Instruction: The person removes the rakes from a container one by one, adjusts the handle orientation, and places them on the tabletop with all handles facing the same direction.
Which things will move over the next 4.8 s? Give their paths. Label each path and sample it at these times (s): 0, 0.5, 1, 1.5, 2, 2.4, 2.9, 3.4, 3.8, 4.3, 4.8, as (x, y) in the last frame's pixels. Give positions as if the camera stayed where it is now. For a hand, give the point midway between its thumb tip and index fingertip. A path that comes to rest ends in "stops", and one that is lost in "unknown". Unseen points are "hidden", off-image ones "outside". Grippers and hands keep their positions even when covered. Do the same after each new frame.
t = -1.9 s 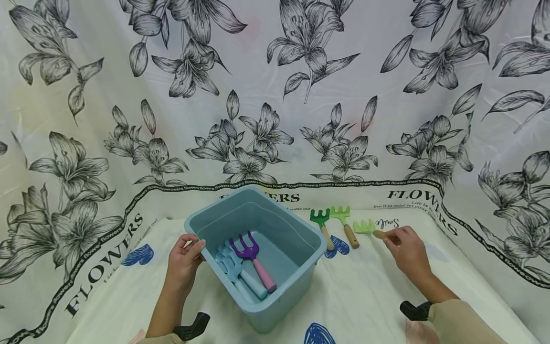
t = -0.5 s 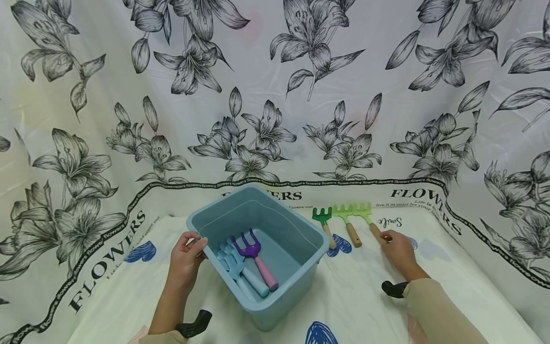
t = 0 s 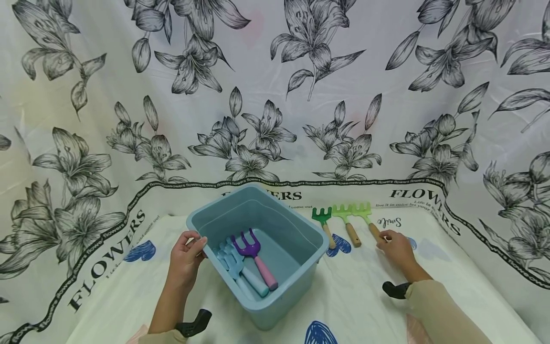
right hand: (375, 242) (365, 222) (342, 208) (316, 206) (289, 211) (257, 218) (230, 231) (221, 257) (228, 265) (239, 270) (241, 278)

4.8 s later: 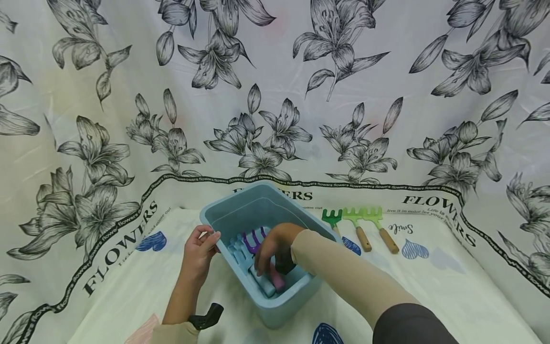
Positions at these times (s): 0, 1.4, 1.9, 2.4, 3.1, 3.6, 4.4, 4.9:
purple rake with pink handle: (266, 258) (264, 234) (273, 228) (293, 211) (329, 199) (364, 208) (407, 226) (413, 232)
right hand: (252, 275) (254, 232) (275, 216) (305, 205) (352, 198) (379, 213) (415, 231) (422, 241)

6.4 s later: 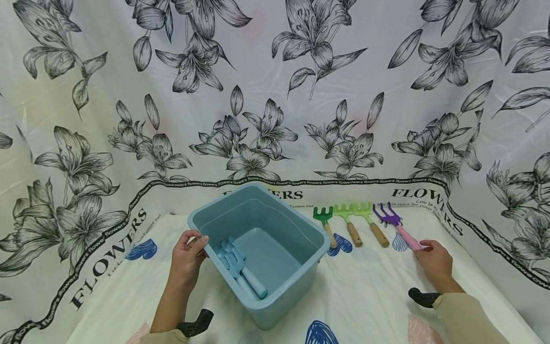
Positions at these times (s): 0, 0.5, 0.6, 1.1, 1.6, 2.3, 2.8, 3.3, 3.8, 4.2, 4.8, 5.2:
right hand: (416, 248) (419, 243) (418, 239) (395, 223) (364, 212) (313, 212) (276, 221) (246, 238) (223, 241) (217, 245) (227, 268) (232, 282)

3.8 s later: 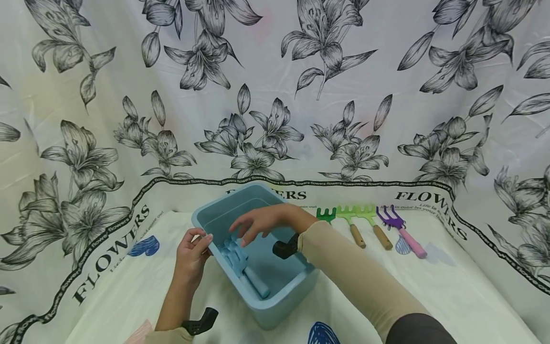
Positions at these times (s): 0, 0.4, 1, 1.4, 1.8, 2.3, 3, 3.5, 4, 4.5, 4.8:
light blue plastic rake: (246, 269) (246, 269) (246, 269) (246, 269) (243, 267) (245, 263) (245, 247) (253, 238) (267, 234) (271, 219) (289, 200)
right hand: (228, 239) (222, 244) (231, 267) (236, 281) (241, 283) (242, 285) (235, 266) (247, 239) (267, 218) (287, 207) (315, 195)

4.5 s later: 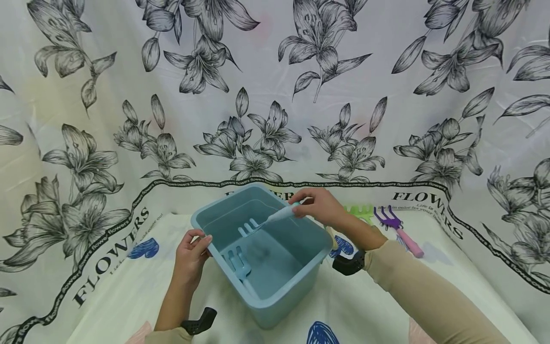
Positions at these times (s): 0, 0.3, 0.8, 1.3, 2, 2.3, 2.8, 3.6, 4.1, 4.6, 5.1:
light blue plastic rake: (269, 220) (287, 201) (324, 192) (348, 193) (379, 213) (391, 215) (410, 221) (430, 227) (429, 230) (426, 226) (423, 224)
right hand: (285, 207) (312, 195) (350, 188) (371, 194) (393, 215) (406, 219) (421, 228) (445, 242) (449, 254) (445, 250) (441, 249)

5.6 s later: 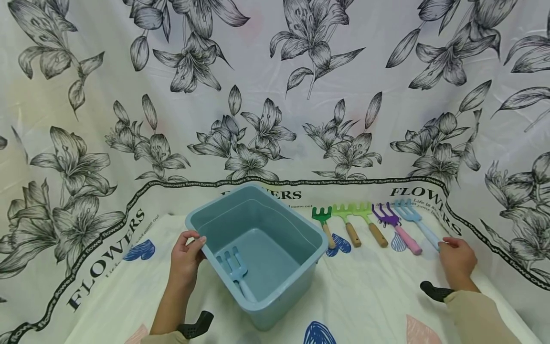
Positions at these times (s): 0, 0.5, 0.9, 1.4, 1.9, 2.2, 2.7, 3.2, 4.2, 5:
right hand: (443, 243) (418, 245) (416, 247) (419, 245) (408, 228) (393, 218) (359, 212) (323, 216) (278, 225) (239, 239)

